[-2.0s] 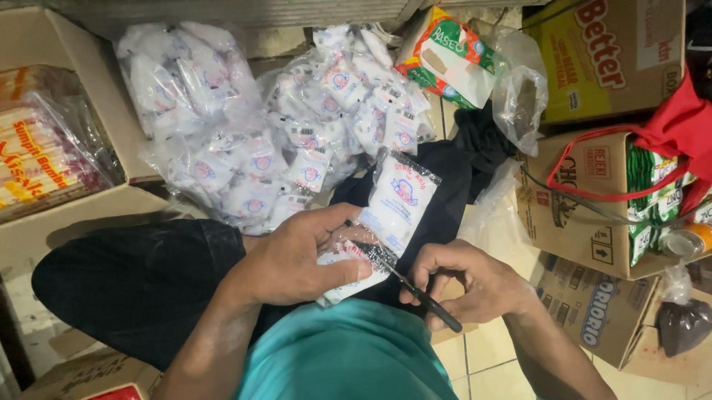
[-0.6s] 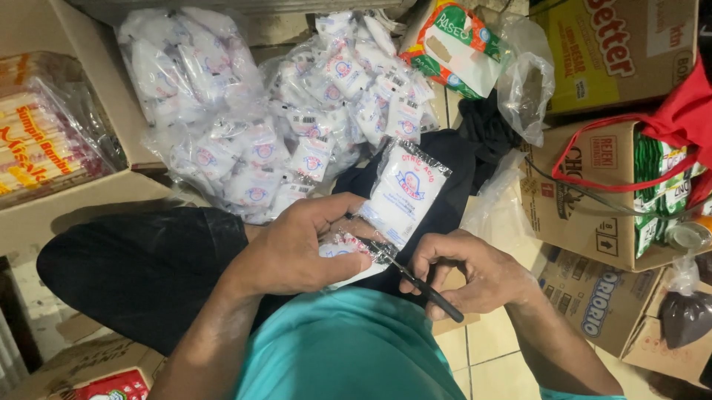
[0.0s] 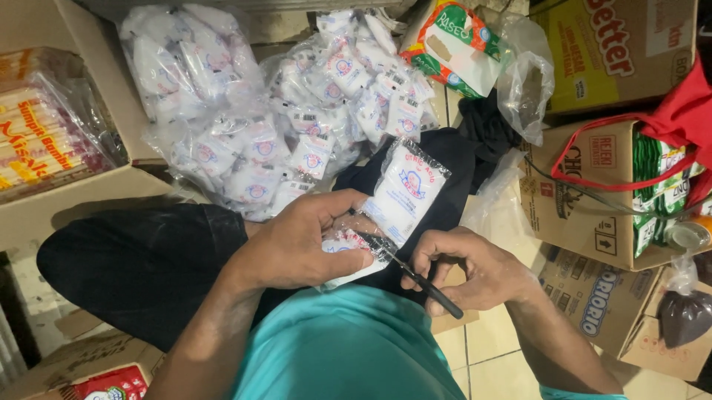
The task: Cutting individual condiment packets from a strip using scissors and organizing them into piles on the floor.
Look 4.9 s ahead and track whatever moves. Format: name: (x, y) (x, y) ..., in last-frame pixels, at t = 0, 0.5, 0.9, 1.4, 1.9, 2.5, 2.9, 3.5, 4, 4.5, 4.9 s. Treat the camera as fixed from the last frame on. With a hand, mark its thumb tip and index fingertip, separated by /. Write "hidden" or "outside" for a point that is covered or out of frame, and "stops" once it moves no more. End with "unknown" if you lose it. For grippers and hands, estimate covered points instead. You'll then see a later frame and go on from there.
black-handled scissors: (412, 274) (416, 281) (423, 286) (437, 296) (431, 288) (419, 279) (416, 268) (400, 241) (387, 204) (381, 189) (370, 146)
strip of white sachets: (350, 253) (350, 262) (352, 259) (349, 258) (349, 250) (353, 249) (362, 247) (364, 231) (355, 209) (338, 208) (332, 178)
white citric acid sachet: (408, 189) (407, 192) (407, 188) (420, 192) (413, 191) (415, 190) (419, 190) (412, 180) (391, 152) (370, 135) hidden
left hand: (363, 253)/(381, 218) (367, 246)/(380, 227) (366, 245)/(378, 219) (380, 275)/(377, 223) (378, 265)/(381, 221) (374, 267)/(382, 217) (383, 263)/(389, 215) (393, 250)/(391, 210) (388, 211)/(385, 178) (373, 197)/(369, 162) (360, 132)/(336, 119)
right hand: (431, 313)/(421, 279) (448, 317)/(425, 282) (464, 335)/(441, 293) (475, 354)/(460, 303) (448, 335)/(446, 292) (433, 318)/(439, 288) (424, 302)/(439, 281) (412, 276)/(418, 253) (395, 232)/(402, 209) (388, 205)/(398, 191) (353, 157)/(384, 130)

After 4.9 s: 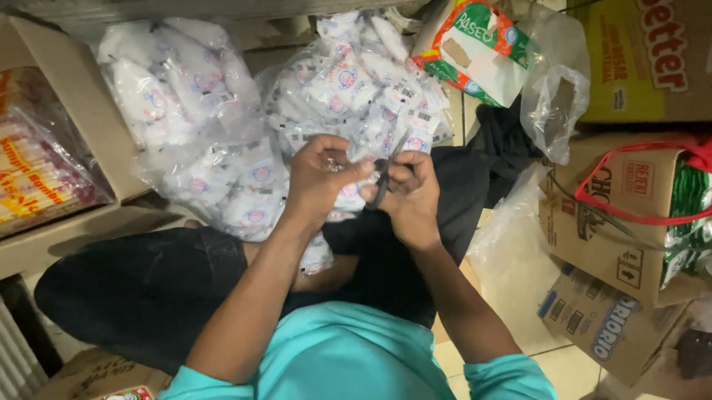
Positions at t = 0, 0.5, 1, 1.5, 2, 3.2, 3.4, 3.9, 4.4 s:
black-handled scissors: (382, 178) (368, 167) (396, 168) (404, 294) (397, 235) (364, 225) (363, 227) (415, 222) (442, 340)
strip of white sachets: (340, 209) (320, 216) (307, 252) (310, 282) (319, 259) (319, 263) (310, 264) (321, 309) (330, 369)
white citric acid sachet: hidden (337, 188) (327, 182) (342, 221) (307, 201) hidden hidden (329, 227) (389, 283)
left hand: (372, 163)/(348, 145) (350, 214)/(331, 214) (327, 229)/(318, 212) (342, 303)/(317, 195) (350, 271)/(281, 172) (347, 290)/(280, 204) (343, 296)/(248, 205) (335, 315)/(250, 209) (349, 377)/(325, 234)
right hand: (364, 190)/(398, 160) (351, 179)/(389, 159) (381, 186)/(410, 161) (409, 335)/(406, 286) (373, 268)/(404, 227) (339, 250)/(380, 204) (337, 258)/(378, 208) (382, 255)/(414, 204) outside/(443, 332)

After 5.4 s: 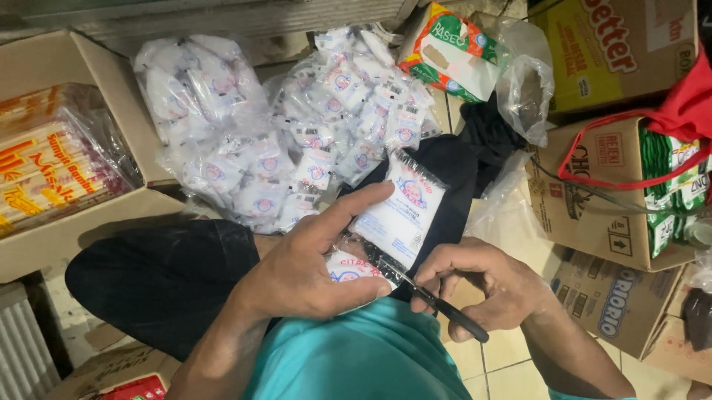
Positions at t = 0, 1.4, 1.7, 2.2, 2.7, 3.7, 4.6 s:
black-handled scissors: (426, 297) (416, 280) (414, 263) (409, 251) (408, 244) (398, 226) (420, 170)
strip of white sachets: (354, 270) (368, 267) (367, 258) (370, 243) (371, 239) (357, 249) (313, 237)
white citric acid sachet: (403, 209) (419, 209) (413, 200) (410, 196) (405, 197) (392, 209) (356, 164)
left hand: (372, 293)/(384, 191) (386, 289)/(394, 172) (384, 276)/(388, 157) (386, 260)/(380, 143) (392, 257)/(378, 141) (387, 232)/(395, 195) (333, 167)/(303, 128)
right hand: (454, 341)/(422, 290) (427, 317)/(416, 274) (433, 302)/(439, 252) (421, 284)/(437, 258) (419, 274)/(429, 247) (405, 253)/(417, 229) (411, 184)/(425, 174)

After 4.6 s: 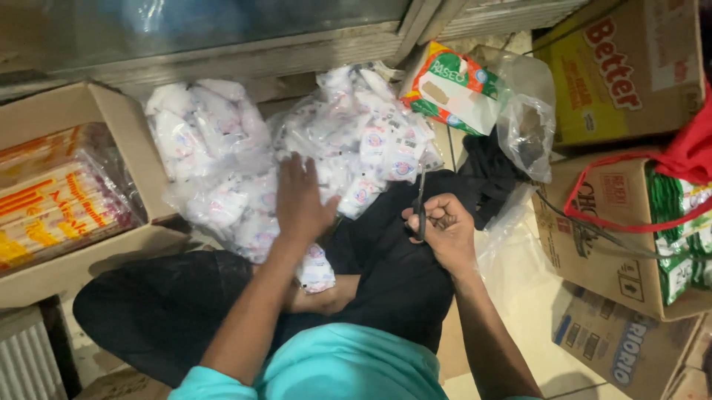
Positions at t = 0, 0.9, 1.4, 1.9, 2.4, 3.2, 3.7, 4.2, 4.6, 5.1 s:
black-handled scissors: (421, 206) (416, 211) (394, 225) (341, 224) (325, 180) (294, 219) stops
strip of white sachets: (315, 267) (305, 254) (332, 246) (293, 262) (267, 276) (306, 267) (315, 257) (332, 247) (330, 238) (337, 218)
left hand: (337, 198)/(309, 161) (308, 194)/(309, 187) (342, 272)/(337, 226) (303, 274)/(294, 224) (266, 265)/(265, 267) (293, 254)/(292, 267) (334, 281)/(314, 278) (333, 265)/(320, 268) (326, 237)/(334, 241) (338, 262)/(327, 234)
right hand: (411, 218)/(426, 208) (412, 215)/(426, 206) (389, 237)/(407, 204) (352, 236)/(351, 203) (344, 187)/(343, 185) (317, 253)/(315, 246) (324, 247)/(327, 240) (328, 230)/(334, 217) (336, 203)/(343, 188) (355, 154)/(367, 143)

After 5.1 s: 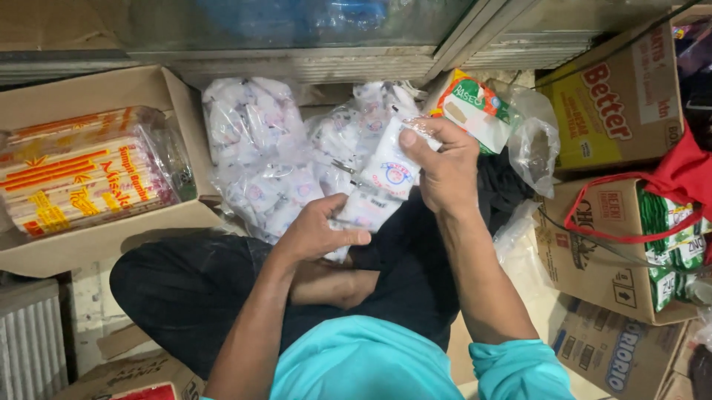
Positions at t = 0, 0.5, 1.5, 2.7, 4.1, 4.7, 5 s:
black-handled scissors: (352, 173) (352, 173) (352, 173) (364, 176) (404, 187) (437, 181) (469, 242)
strip of white sachets: (376, 194) (414, 186) (361, 228) (327, 226) (359, 242) (370, 249) (372, 253)
white citric acid sachet: hidden hidden hidden hidden (368, 199) (388, 197) (399, 201)
left hand: (368, 242)/(357, 219) (342, 257)/(347, 238) (368, 240)/(358, 237) (326, 253)/(326, 212) (357, 226)/(362, 204) (376, 257)/(381, 240) (383, 256)/(387, 251)
right hand: (400, 134)/(409, 128) (504, 105)/(516, 88) (361, 202)/(362, 188) (370, 185)/(365, 175) (375, 215)/(394, 180) (415, 200)/(426, 180) (460, 287)/(451, 247)

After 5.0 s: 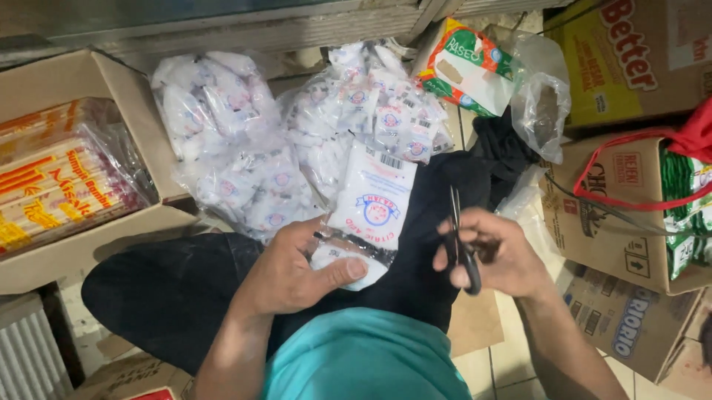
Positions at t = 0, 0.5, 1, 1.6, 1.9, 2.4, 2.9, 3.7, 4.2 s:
black-handled scissors: (459, 244) (461, 299) (445, 292) (445, 291) (442, 290) (442, 289) (441, 288) (432, 280) (426, 279)
strip of white sachets: (347, 262) (365, 263) (381, 267) (377, 266) (377, 266) (376, 266) (377, 265) (383, 269) (389, 272)
white citric acid sachet: (376, 198) (397, 208) (422, 217) (423, 218) (423, 217) (420, 217) (417, 218) (420, 222) (422, 225)
left hand: (359, 266)/(365, 257) (374, 270)/(381, 255) (388, 281)/(406, 249) (385, 281)/(405, 248) (384, 282)/(404, 247) (383, 280)/(406, 242) (384, 279)/(402, 248) (398, 280)/(408, 257) (409, 286)/(416, 253)
right hand: (452, 281)/(443, 234) (477, 349)/(443, 288) (475, 349)/(434, 288) (473, 346)/(431, 287) (467, 342)/(430, 287) (463, 338)/(429, 286) (456, 332)/(429, 288) (448, 321)/(419, 275) (440, 315)/(439, 268)

